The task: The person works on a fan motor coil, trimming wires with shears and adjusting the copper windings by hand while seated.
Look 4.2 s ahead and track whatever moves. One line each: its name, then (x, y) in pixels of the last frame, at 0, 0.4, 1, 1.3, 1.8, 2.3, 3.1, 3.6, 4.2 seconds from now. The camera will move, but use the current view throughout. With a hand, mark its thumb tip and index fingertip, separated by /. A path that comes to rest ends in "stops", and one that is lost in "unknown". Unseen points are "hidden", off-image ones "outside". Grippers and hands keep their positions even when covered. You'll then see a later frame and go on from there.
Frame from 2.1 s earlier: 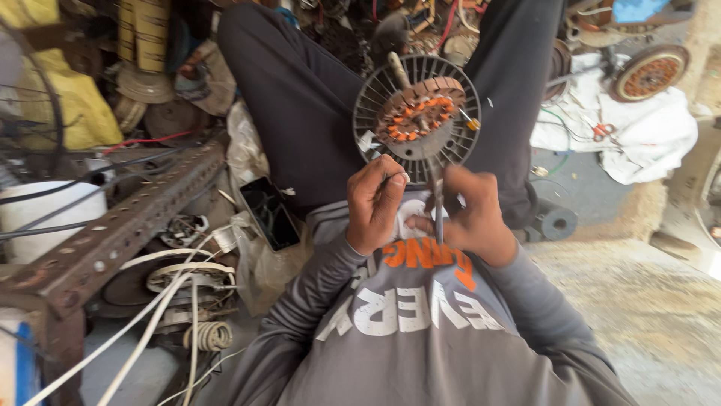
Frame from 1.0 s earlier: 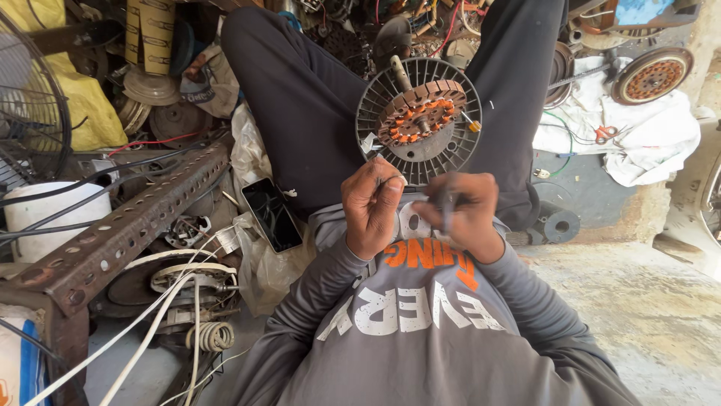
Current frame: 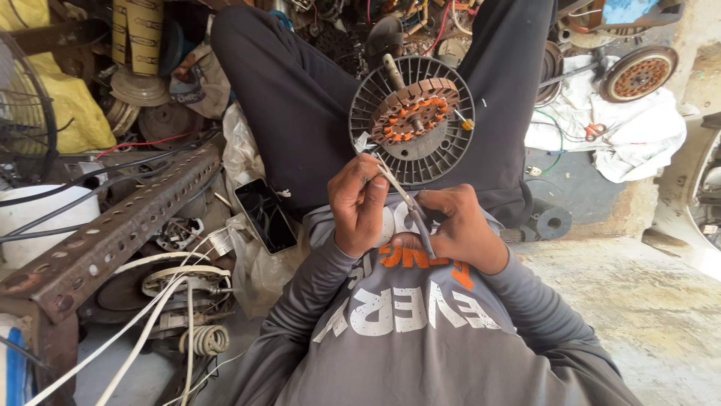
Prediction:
right hand: (394, 245)/(422, 222) (397, 237)/(434, 221) (398, 247)/(441, 225) (397, 246)/(440, 224) (398, 255)/(422, 225) (398, 245)/(411, 206) (391, 252)/(406, 222) (396, 240)/(428, 219) (398, 257)/(420, 230)

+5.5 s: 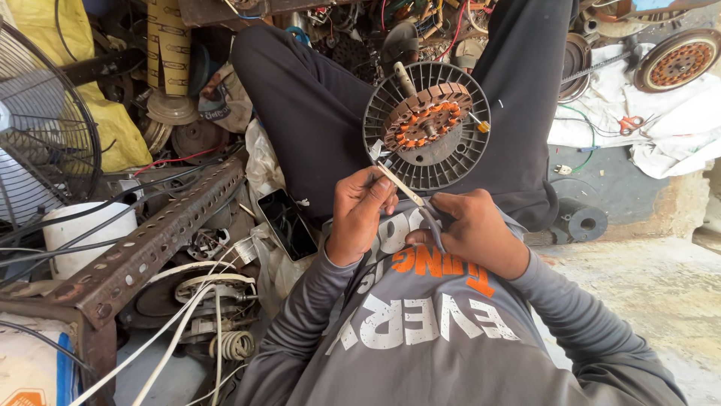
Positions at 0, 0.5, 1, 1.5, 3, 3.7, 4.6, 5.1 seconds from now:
metal scissors with grey handles: (421, 206) (438, 181) (449, 169) (444, 167) (441, 165) (450, 169) stops
small white insulation paper piece: hidden hidden (376, 162) (377, 159) (395, 182) (362, 163) hidden hidden
left hand: (385, 176)/(392, 192) (384, 180)/(391, 189) (372, 160)/(366, 158) (372, 156)/(368, 154) (385, 177)/(387, 180) (357, 159)/(358, 160) (403, 126)/(388, 102) (396, 124)/(392, 111)
right hand: (405, 242)/(444, 222) (427, 222)/(451, 189) (459, 196)/(468, 158) (455, 184)/(459, 165) (456, 180)/(449, 171) (393, 167)/(392, 157) (423, 118)/(419, 114) (423, 121)/(417, 118)

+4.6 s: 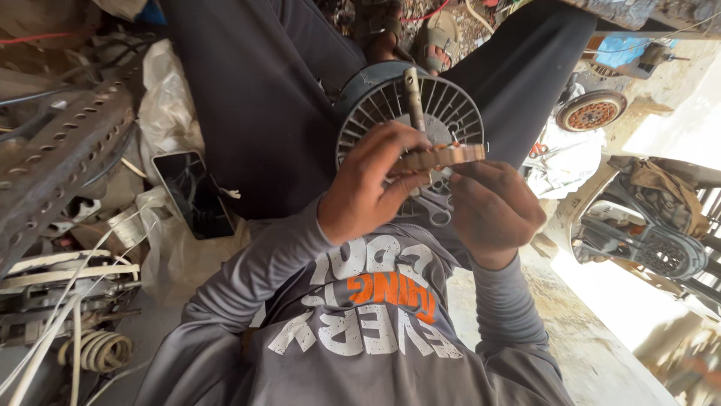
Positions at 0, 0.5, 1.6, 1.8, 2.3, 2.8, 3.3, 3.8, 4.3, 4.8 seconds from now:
fan motor stator with copper coils and shaft: (434, 159) (434, 159) (435, 163) (434, 165) (433, 162) (438, 165) (434, 164) (418, 160) (422, 129) (426, 127)
left hand: (434, 177)/(429, 141) (425, 170)/(424, 148) (426, 190)/(437, 176) (426, 188)/(437, 177) (425, 192)/(420, 162) (429, 197)/(435, 178) (434, 196)/(438, 170) (418, 173)/(409, 91) (440, 152)/(422, 115) (431, 151)/(430, 120)
right hand: (456, 170)/(459, 171) (451, 169)/(452, 170) (456, 170)/(459, 170) (456, 172)/(454, 170) (446, 169)/(446, 164) (461, 170)/(451, 168) (459, 174)/(451, 168) (443, 181)/(447, 170) (452, 158)/(482, 162) (434, 175)/(458, 175)

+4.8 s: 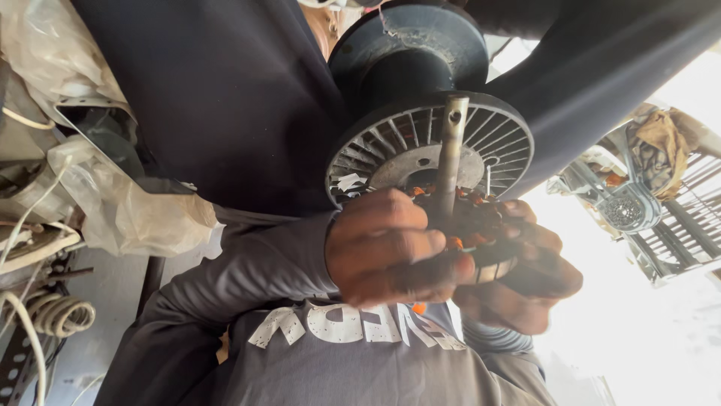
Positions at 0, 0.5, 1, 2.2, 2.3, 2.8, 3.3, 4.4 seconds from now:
fan motor stator with copper coils and shaft: (453, 237) (452, 253) (443, 248) (443, 248) (443, 248) (447, 245) (454, 246) (437, 261)
small white insulation paper piece: hidden hidden hidden hidden hidden (470, 261) (458, 258) (472, 297)
left hand: (452, 263)/(465, 253) (364, 256)/(372, 233) (350, 216)/(337, 201) (394, 332)/(394, 304) (416, 326)/(396, 306) (437, 271)/(447, 237) (441, 262)/(447, 246) (420, 270)/(438, 263)
right hand: (444, 267)/(474, 279) (494, 277)/(500, 268) (501, 261)/(502, 263) (419, 313)/(421, 334) (443, 289)/(449, 302) (482, 255)/(488, 272) (463, 251)/(472, 265) (477, 291)/(493, 306)

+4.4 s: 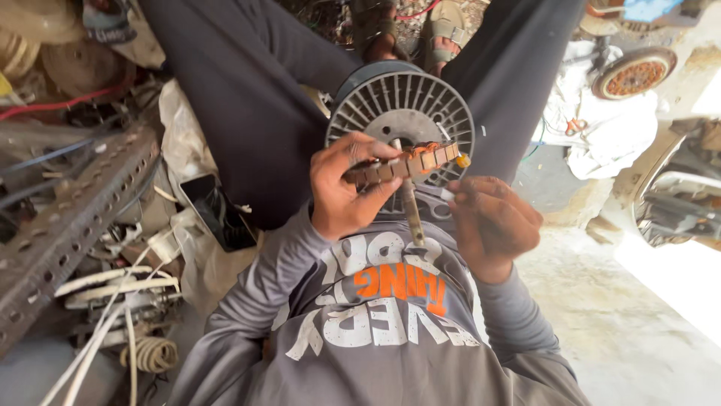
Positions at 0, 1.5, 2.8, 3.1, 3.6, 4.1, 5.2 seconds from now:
fan motor stator with copper coils and shaft: (403, 166) (435, 158) (429, 162) (419, 157) (416, 143) (416, 161) (464, 175)
small white insulation paper piece: (447, 195) (443, 182) (430, 182) hidden hidden hidden hidden
left hand: (395, 180)/(391, 153) (424, 180)/(421, 156) (424, 189)/(416, 157) (427, 188)/(411, 149) (432, 178)/(414, 140) (335, 161)/(324, 155) (487, 245)/(479, 214)
right hand: (453, 192)/(464, 193) (455, 184)/(454, 179) (433, 185)/(473, 174) (435, 188)/(465, 185) (433, 183)/(467, 178) (444, 178)/(470, 155) (489, 233)/(516, 237)

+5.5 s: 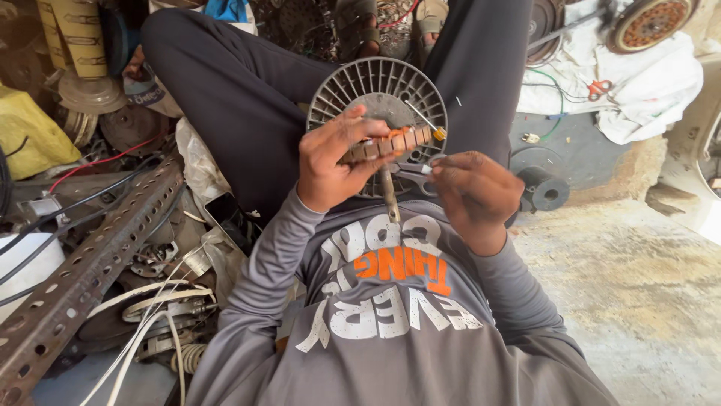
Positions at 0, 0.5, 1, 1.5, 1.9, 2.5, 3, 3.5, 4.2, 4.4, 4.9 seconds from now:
fan motor stator with copper coils and shaft: (382, 145) (372, 146) (373, 147) (377, 146) (370, 143) (367, 141) (371, 146) (369, 144) (378, 148) stops
small white insulation paper piece: (426, 170) (390, 162) (385, 161) (380, 160) (376, 159) hidden hidden hidden hidden hidden hidden
small white insulation paper piece: hidden hidden hidden hidden hidden hidden hidden hidden (337, 206) (363, 227) (378, 221)
left hand: (396, 152)/(382, 124) (369, 165)/(369, 138) (372, 165)/(369, 144) (375, 164)/(373, 142) (365, 169)/(363, 143) (366, 143)/(363, 137) (358, 180)/(357, 141) (306, 160)/(296, 152) (326, 200)/(334, 201) (356, 219)/(363, 224) (377, 219)/(375, 226)
right hand: (433, 169)/(440, 171) (401, 166)/(396, 160) (391, 166)/(385, 161) (391, 163)/(387, 157) (382, 158)/(387, 159) (391, 157)/(414, 149) (388, 161)/(420, 119) (382, 156)/(402, 129) (387, 225)/(397, 206) (360, 238)/(366, 220) (382, 231)/(400, 204)

